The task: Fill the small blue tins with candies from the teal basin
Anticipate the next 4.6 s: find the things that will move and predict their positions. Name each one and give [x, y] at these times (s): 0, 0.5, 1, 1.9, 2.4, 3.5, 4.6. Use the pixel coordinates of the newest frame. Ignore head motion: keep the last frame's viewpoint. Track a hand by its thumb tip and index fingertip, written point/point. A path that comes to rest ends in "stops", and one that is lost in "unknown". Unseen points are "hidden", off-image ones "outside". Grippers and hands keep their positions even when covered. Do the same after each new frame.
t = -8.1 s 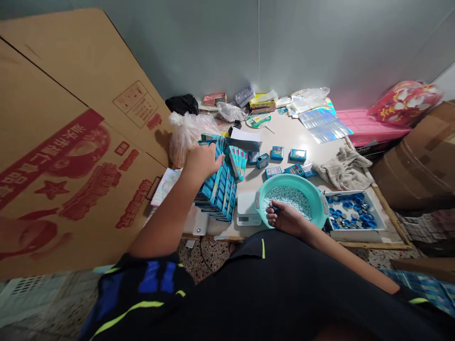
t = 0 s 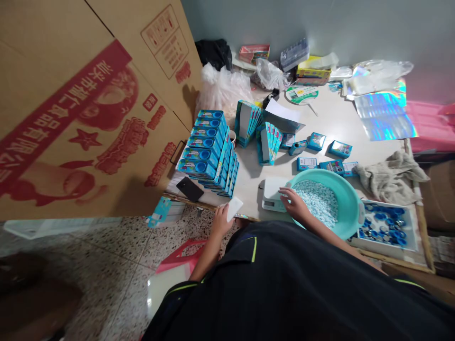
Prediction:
white power bank: [234, 207] [265, 192] [274, 186] [271, 184] stops
bunch of nested teal cardboard trays: [269, 143] [269, 143] [269, 143] [276, 135] [264, 150] [256, 162] [256, 162]
left hand: [234, 219]/[232, 204] [264, 203]/[262, 190] [271, 176]/[267, 168] [276, 154]/[275, 150] [263, 168]/[263, 167] [266, 182]/[264, 174] [249, 198]/[251, 196]
right hand: [280, 197]/[277, 195] [305, 202]/[299, 200] [336, 228]/[332, 222] [349, 258]/[344, 253] [356, 250]/[350, 245] [347, 227]/[342, 224] [337, 228]/[334, 225]

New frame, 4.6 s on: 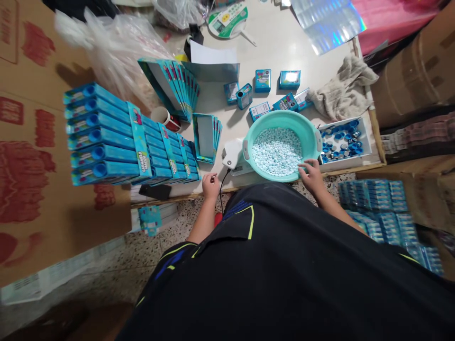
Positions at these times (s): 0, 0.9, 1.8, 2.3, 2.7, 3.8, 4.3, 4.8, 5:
bunch of nested teal cardboard trays: [207, 137] [206, 137] [206, 136] [210, 124] [211, 113] [218, 124] [218, 124] [214, 123] [213, 124]
left hand: [215, 177]/[216, 174] [216, 158]/[212, 154] [215, 151]/[213, 146] [210, 143]/[209, 138] [210, 134]/[209, 132] [213, 126]/[212, 127] [217, 122]/[215, 122] [216, 122]/[214, 123] [217, 129]/[214, 118]

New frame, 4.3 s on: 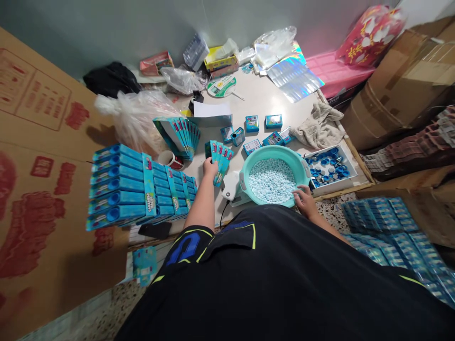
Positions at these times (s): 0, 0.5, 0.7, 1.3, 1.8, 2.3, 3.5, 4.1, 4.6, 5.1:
single teal cardboard tray: hidden hidden hidden hidden [194, 149] [191, 170] [208, 200] [208, 194] [208, 192] [204, 190]
left hand: [218, 158]/[216, 159] [218, 159]/[216, 160] [219, 164]/[216, 156] [216, 155]/[215, 154] [207, 149]/[198, 143] [205, 171]/[199, 165] [225, 203]/[218, 200] [223, 200]/[218, 192] [220, 199]/[217, 189] [217, 192]/[212, 186]

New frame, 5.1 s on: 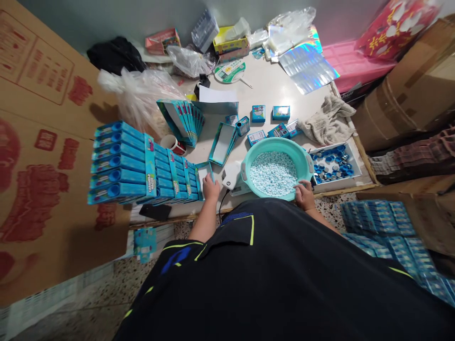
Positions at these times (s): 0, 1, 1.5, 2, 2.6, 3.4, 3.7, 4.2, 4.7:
black charging cable: [222, 201] [228, 194] [230, 197] [232, 199] [216, 206] [219, 205] stops
left hand: [217, 181]/[212, 174] [233, 192]/[230, 195] unknown
right hand: [297, 189]/[294, 190] [291, 179]/[292, 168] [233, 182]/[227, 180] [234, 184]/[230, 179] [250, 168]/[245, 162] [252, 171]/[245, 162] [252, 170]/[246, 162] [252, 172]/[245, 162] [244, 180]/[235, 169]

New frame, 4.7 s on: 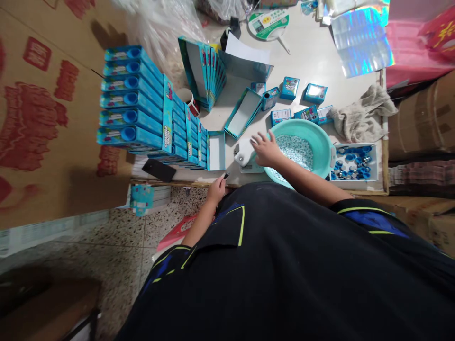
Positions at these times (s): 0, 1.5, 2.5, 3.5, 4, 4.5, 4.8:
white power bank: [244, 152] [256, 162] [251, 171] [249, 174] [240, 167] [232, 169] [242, 158]
black charging cable: [225, 177] [234, 177] hidden hidden hidden [196, 152] [188, 124]
left hand: [226, 180]/[227, 181] [242, 178]/[235, 188] [236, 178]/[225, 193] [235, 177]/[234, 192] [242, 164]/[236, 158] [213, 152]/[212, 142] [178, 138]/[179, 133]
right hand: [257, 157]/[249, 143] [254, 173]/[250, 147] [250, 188]/[237, 156] [244, 194]/[236, 165] [240, 181]/[225, 163] [243, 179]/[245, 170] [246, 180]/[242, 162]

